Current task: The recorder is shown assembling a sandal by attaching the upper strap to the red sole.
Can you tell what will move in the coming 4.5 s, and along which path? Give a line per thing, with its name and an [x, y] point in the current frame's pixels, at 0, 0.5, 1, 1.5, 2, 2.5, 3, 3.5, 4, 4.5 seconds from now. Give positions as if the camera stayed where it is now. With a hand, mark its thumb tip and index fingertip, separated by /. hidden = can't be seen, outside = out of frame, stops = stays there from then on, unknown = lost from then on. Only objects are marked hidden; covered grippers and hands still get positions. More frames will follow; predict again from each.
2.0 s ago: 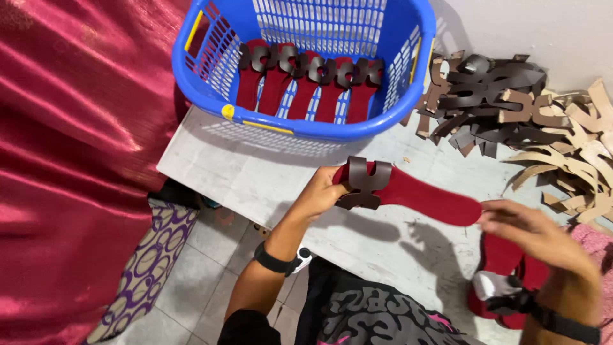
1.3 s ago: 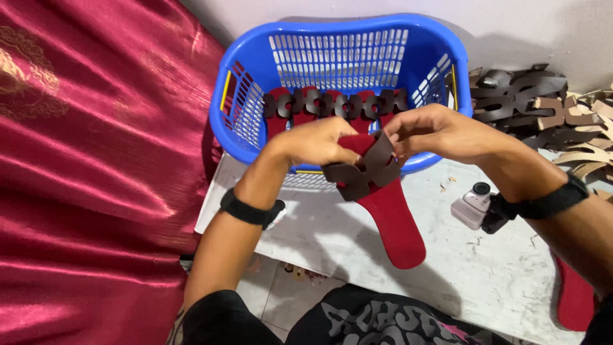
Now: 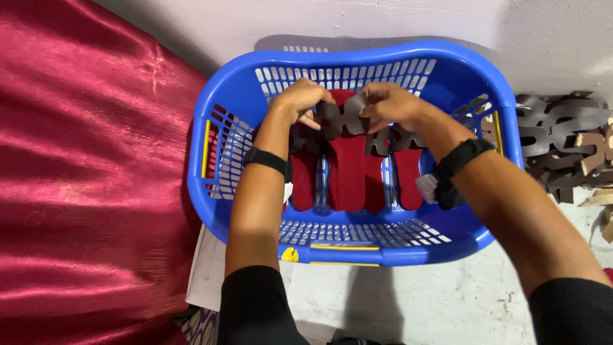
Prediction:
red sandal with dark brown strap: [347, 150] [337, 161] [335, 164] [335, 166] [341, 164] [336, 161] [344, 169] stops
left hand: [332, 99]/[332, 103] [330, 125]/[328, 126] [325, 130]/[325, 130] [316, 123]/[317, 124] [311, 132]/[315, 131] [325, 131]/[321, 126] [327, 113]/[323, 113] [470, 161]/[457, 153] [306, 283]/[306, 282] outside
right hand: [361, 115]/[356, 107] [351, 135]/[350, 131] [346, 139]/[346, 137] [353, 139]/[353, 136] [361, 138]/[362, 138] [349, 138]/[355, 125] [355, 125]/[359, 113] outside outside outside

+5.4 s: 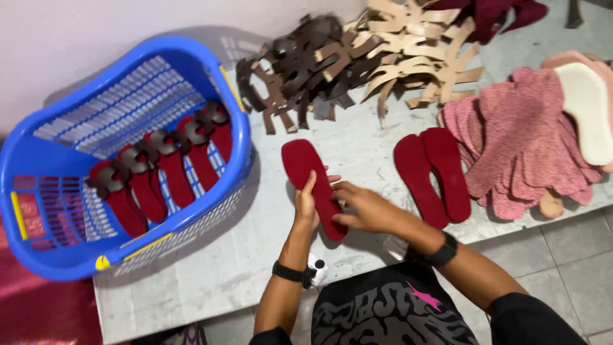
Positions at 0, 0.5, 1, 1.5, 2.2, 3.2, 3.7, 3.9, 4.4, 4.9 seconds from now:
red sole: [315, 189] [292, 197] [288, 186] [293, 179] [325, 181] [360, 209] [370, 212] [370, 212] [356, 206] [354, 196]
dark brown H-shaped strap: hidden hidden hidden [335, 91] [368, 145] [363, 175] [370, 180] [372, 178] [355, 171] [350, 170]
left hand: [309, 172]/[323, 166] [290, 177]/[302, 176] [287, 167]/[297, 168] [294, 162]/[302, 163] [326, 167]/[330, 151] [328, 189]/[326, 193] [329, 190]/[328, 192] [333, 192]/[328, 181] [321, 170]/[330, 170] [307, 159]/[306, 162]
right hand: [336, 219]/[332, 194] [365, 151]/[366, 145] [357, 81]/[359, 71] [345, 83]/[346, 80] [375, 135]/[374, 132] [362, 167]/[369, 167] [367, 173]/[373, 173] [370, 172]/[377, 172] [351, 165]/[359, 168] [344, 165]/[352, 166]

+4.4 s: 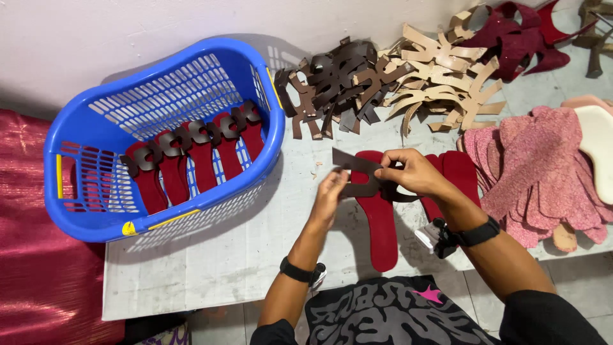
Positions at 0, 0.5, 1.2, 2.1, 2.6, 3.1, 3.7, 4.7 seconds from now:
red sole: [378, 210] [379, 203] [379, 204] [383, 208] [381, 212] [373, 208] [356, 200] [339, 192]
dark brown H-shaped strap: [380, 179] [375, 179] [375, 180] [377, 183] [375, 187] [370, 186] [349, 173] [348, 194]
left hand: [349, 174]/[356, 177] [335, 164]/[334, 167] [337, 168]/[323, 156] [351, 179]/[350, 166] [358, 184]/[356, 170] [354, 179]/[348, 176] [334, 168]/[333, 164] [332, 178]/[327, 174]
right hand: [378, 173]/[384, 177] [370, 174]/[378, 175] [371, 175]/[379, 177] [372, 175]/[379, 178] [369, 179]/[378, 181] [363, 176]/[371, 180] [351, 164]/[352, 161] [362, 160]/[362, 147]

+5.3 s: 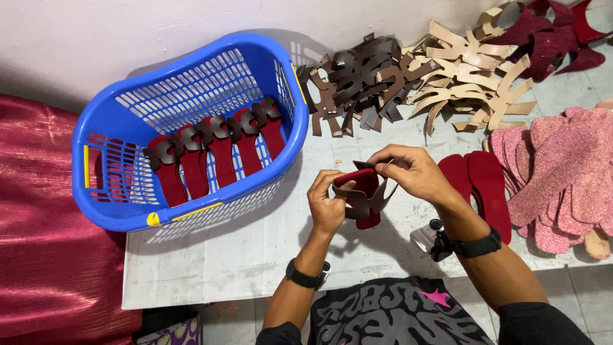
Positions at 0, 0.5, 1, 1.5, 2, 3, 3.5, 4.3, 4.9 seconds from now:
red sole: [362, 198] [363, 206] [367, 218] [373, 219] [368, 221] [365, 213] [365, 218] [370, 214] [373, 211]
dark brown H-shaped strap: [368, 203] [362, 198] [370, 196] [371, 203] [369, 197] [350, 183] [352, 189] [355, 184] [358, 181]
left hand: [355, 181]/[349, 175] [349, 178]/[346, 174] [360, 179]/[358, 176] [364, 189]/[364, 180] [358, 182]/[361, 176] [333, 186]/[334, 165] [335, 190]/[335, 170] [339, 187]/[338, 167] [344, 181]/[339, 166]
right hand: [379, 167]/[371, 163] [374, 167]/[365, 167] [375, 179]/[368, 176] [375, 185]/[374, 183] [372, 176]/[373, 174] [370, 197]/[369, 178] [377, 203]/[373, 187] [378, 196]/[373, 179] [374, 188]/[370, 180]

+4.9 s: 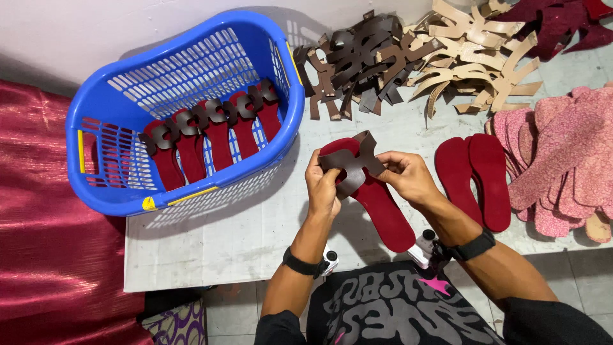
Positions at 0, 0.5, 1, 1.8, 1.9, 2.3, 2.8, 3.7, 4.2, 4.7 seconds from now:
red sole: [372, 196] [369, 195] [367, 200] [364, 200] [360, 190] [364, 195] [365, 201] [374, 207] [381, 210] [387, 210]
dark brown H-shaped strap: [357, 165] [353, 166] [352, 175] [349, 176] [345, 170] [347, 171] [353, 179] [365, 182] [370, 187] [380, 189]
left hand: [343, 165]/[337, 150] [336, 170]/[332, 153] [339, 177]/[344, 162] [335, 178]/[340, 161] [334, 175]/[336, 159] [333, 179]/[337, 159] [345, 172]/[345, 163] [355, 178]/[354, 163] [357, 180]/[347, 165] [370, 178]/[367, 170]
right hand: [373, 172]/[369, 164] [365, 179]/[361, 172] [364, 183]/[362, 182] [361, 183]/[360, 186] [362, 181]/[358, 179] [361, 181]/[358, 180] [363, 185]/[362, 185] [374, 192]/[370, 189] [380, 195]/[377, 194] [388, 197]/[383, 193]

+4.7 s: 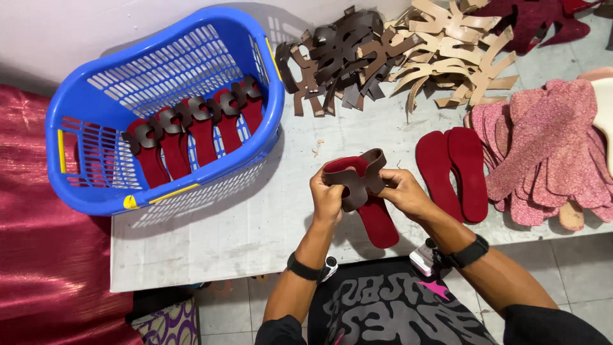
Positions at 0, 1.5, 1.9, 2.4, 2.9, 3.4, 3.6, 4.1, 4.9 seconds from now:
red sole: [369, 202] [374, 204] [373, 206] [370, 204] [364, 211] [365, 206] [369, 204] [386, 187] [428, 204]
dark brown H-shaped strap: [362, 182] [365, 184] [364, 182] [364, 179] [356, 180] [358, 176] [361, 172] [389, 146] [421, 162]
left hand: [352, 171]/[349, 163] [358, 174]/[352, 159] [354, 177]/[357, 165] [347, 180]/[353, 165] [339, 184]/[346, 164] [341, 177]/[346, 160] [346, 176]/[352, 161] [348, 164]/[348, 152] [389, 184]/[388, 174]
right hand: [370, 189]/[366, 186] [373, 189]/[371, 191] [372, 189]/[369, 188] [370, 189]/[366, 183] [362, 191]/[355, 170] [362, 182]/[356, 168] [367, 178]/[363, 167] [394, 162]/[393, 147] [425, 173]/[420, 152]

